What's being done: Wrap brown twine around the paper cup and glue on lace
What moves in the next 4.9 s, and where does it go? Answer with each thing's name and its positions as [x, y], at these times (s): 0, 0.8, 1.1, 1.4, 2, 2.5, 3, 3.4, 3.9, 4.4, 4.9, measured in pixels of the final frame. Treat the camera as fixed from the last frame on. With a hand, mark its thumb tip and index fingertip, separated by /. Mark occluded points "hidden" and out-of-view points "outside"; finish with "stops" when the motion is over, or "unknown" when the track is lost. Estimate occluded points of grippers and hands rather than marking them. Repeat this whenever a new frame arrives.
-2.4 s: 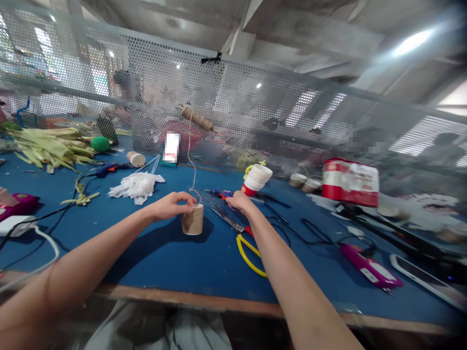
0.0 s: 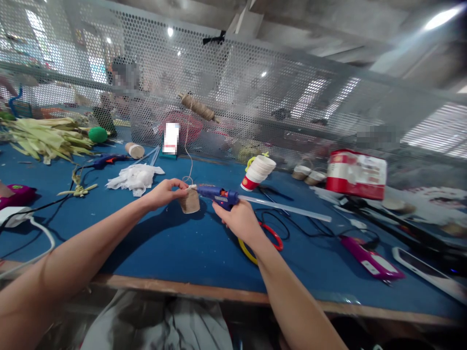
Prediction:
blue hot glue gun: [220, 195] [223, 193] [224, 193] [223, 193] [223, 193] [222, 192] [227, 184] [219, 189] hidden hidden hidden
right hand: [214, 203]/[216, 210] [217, 201]/[223, 212] [218, 202]/[222, 211] [216, 203]/[221, 211] [217, 202]/[221, 211] [217, 200]/[221, 209] [221, 185]/[225, 193] [217, 181]/[220, 188] [199, 183]/[202, 185] [206, 187]/[207, 190] [208, 187]/[210, 191]

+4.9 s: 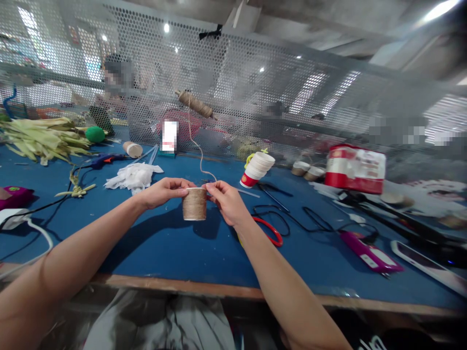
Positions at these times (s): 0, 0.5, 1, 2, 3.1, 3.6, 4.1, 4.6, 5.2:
blue hot glue gun: hidden hidden hidden [222, 186] [220, 187] [230, 183] [219, 193] stops
left hand: [189, 192]/[189, 195] [188, 189]/[191, 191] [188, 194]/[188, 192] [195, 199]/[191, 200] [191, 198]/[189, 197] [190, 192]/[186, 192] stops
right hand: [206, 185]/[209, 189] [208, 184]/[214, 190] [208, 186]/[215, 190] [200, 192]/[203, 196] [222, 192]/[224, 194] [220, 191]/[220, 194] [212, 200]/[217, 212] [212, 202]/[213, 208] [213, 202]/[214, 209]

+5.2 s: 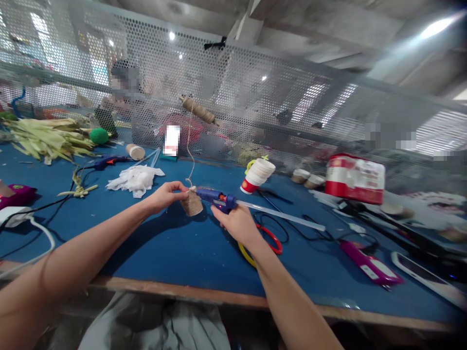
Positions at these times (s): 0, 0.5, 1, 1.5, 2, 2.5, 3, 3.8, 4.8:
blue hot glue gun: [217, 198] [222, 196] stops

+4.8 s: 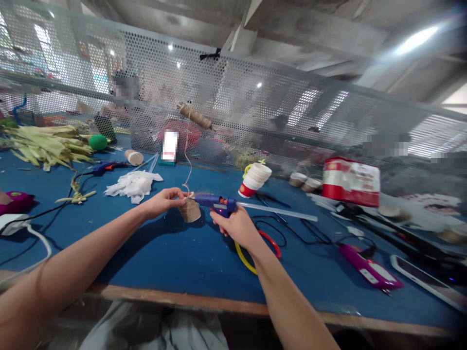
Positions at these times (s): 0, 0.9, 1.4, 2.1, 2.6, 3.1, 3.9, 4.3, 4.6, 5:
twine-wrapped paper cup: [190, 210] [191, 209] [192, 213] [195, 215] [195, 217] [197, 217] [197, 221] stops
blue hot glue gun: [217, 203] [232, 191] [225, 197] stops
left hand: [189, 201]/[182, 202] [189, 203]/[182, 203] [192, 205]/[184, 206] [191, 204]/[185, 206] [190, 205]/[186, 207] [189, 205]/[187, 207] [193, 214]/[192, 210] [195, 211]/[190, 212] stops
right hand: [211, 212]/[217, 223] [224, 194]/[225, 199] [211, 186]/[217, 194] [205, 194]/[206, 196] [205, 196]/[206, 198] [206, 196]/[208, 199] [199, 202]/[205, 205] [199, 203]/[203, 206] stops

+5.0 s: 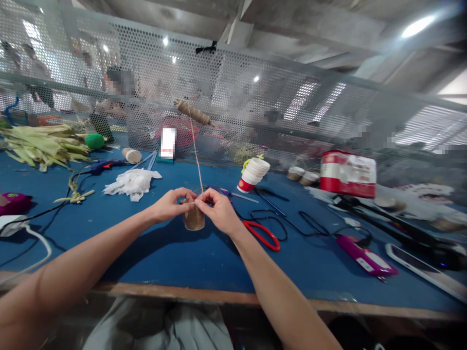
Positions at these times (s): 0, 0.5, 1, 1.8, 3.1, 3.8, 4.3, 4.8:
twine-wrapped paper cup: [194, 217] [194, 218] [193, 217] [195, 241] [194, 211] [189, 203] stops
blue hot glue gun: [224, 193] [224, 193] [224, 193] [224, 193] [221, 192] [222, 197] [217, 201] [218, 200]
spool of brown twine: [193, 113] [193, 113] [193, 113] [205, 106] [194, 112] stops
left hand: [195, 206]/[191, 207] [193, 206]/[190, 207] [194, 208]/[190, 208] [193, 223]/[192, 222] [191, 205]/[188, 204] [187, 197]/[183, 197] stops
right hand: [196, 200]/[201, 204] [195, 202]/[200, 205] [196, 185]/[195, 190] [209, 221]/[205, 231] [222, 199]/[224, 200] [214, 206]/[215, 212] [210, 209]/[214, 221] [211, 209]/[216, 221]

